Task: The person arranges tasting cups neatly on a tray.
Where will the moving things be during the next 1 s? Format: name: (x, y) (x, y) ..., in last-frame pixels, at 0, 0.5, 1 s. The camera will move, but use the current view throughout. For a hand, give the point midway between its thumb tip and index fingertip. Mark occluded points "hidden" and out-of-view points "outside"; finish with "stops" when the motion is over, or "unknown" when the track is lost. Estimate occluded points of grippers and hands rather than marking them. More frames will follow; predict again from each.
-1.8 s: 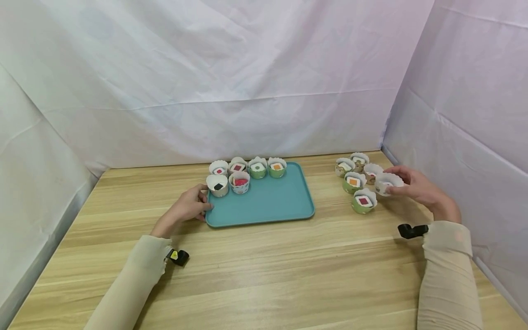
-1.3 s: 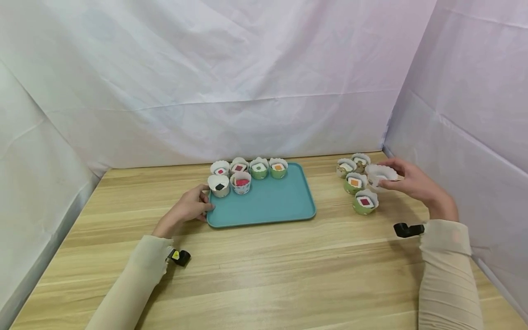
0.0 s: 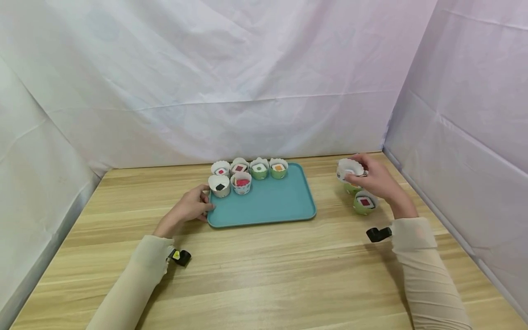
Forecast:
white patterned paper cup with red-dot sushi: (349, 171) (332, 176) (315, 181)
right hand: (348, 168) (330, 173) (312, 179)

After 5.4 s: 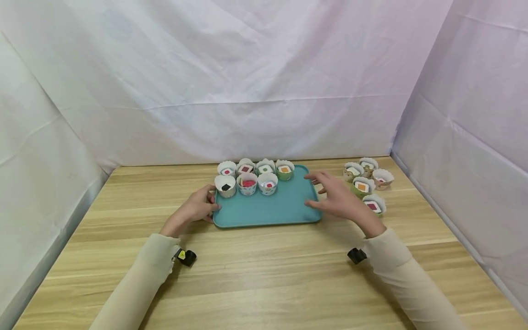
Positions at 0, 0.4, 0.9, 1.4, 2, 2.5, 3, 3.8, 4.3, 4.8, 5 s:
green paper cup with dark red sushi: (374, 205) (374, 205) (374, 205) (374, 205) (373, 207) (373, 208) (375, 209) (376, 205) (373, 194) (351, 192) (345, 193)
right hand: (305, 190) (325, 186) (353, 186) (378, 192) (376, 206) (376, 209) (379, 208) (379, 206) (375, 193) (353, 192) (347, 192)

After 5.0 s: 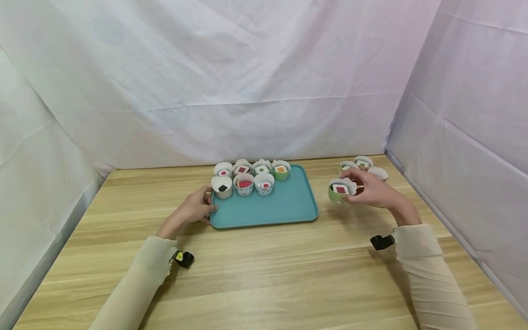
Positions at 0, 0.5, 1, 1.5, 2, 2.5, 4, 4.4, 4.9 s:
green paper cup with dark red sushi: (341, 191) (325, 192) (305, 188) (295, 184) (288, 184) stops
right hand: (342, 190) (327, 192) (305, 189) (296, 183) (288, 184) stops

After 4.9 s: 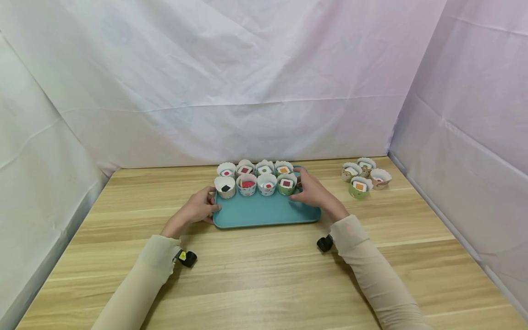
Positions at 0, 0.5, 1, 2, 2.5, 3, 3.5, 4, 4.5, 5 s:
right hand: (291, 182) (297, 184) (313, 183) (359, 175) (361, 178) (360, 183) stops

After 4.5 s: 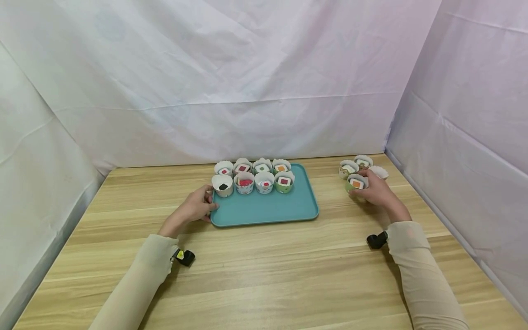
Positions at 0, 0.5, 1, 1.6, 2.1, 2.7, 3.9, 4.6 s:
green paper cup with orange sushi: (357, 184) (358, 184) (360, 184) (355, 185) (349, 183) (341, 181) (313, 186) (296, 195)
right hand: (355, 182) (357, 181) (359, 181) (354, 181) (348, 180) (341, 178) (310, 185) (294, 193)

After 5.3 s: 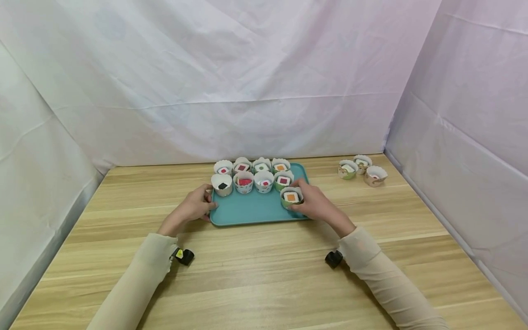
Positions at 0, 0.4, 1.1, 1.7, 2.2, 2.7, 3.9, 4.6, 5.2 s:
right hand: (289, 197) (289, 196) (290, 196) (292, 195) (300, 187) (311, 176) (364, 153) (379, 160) (378, 170)

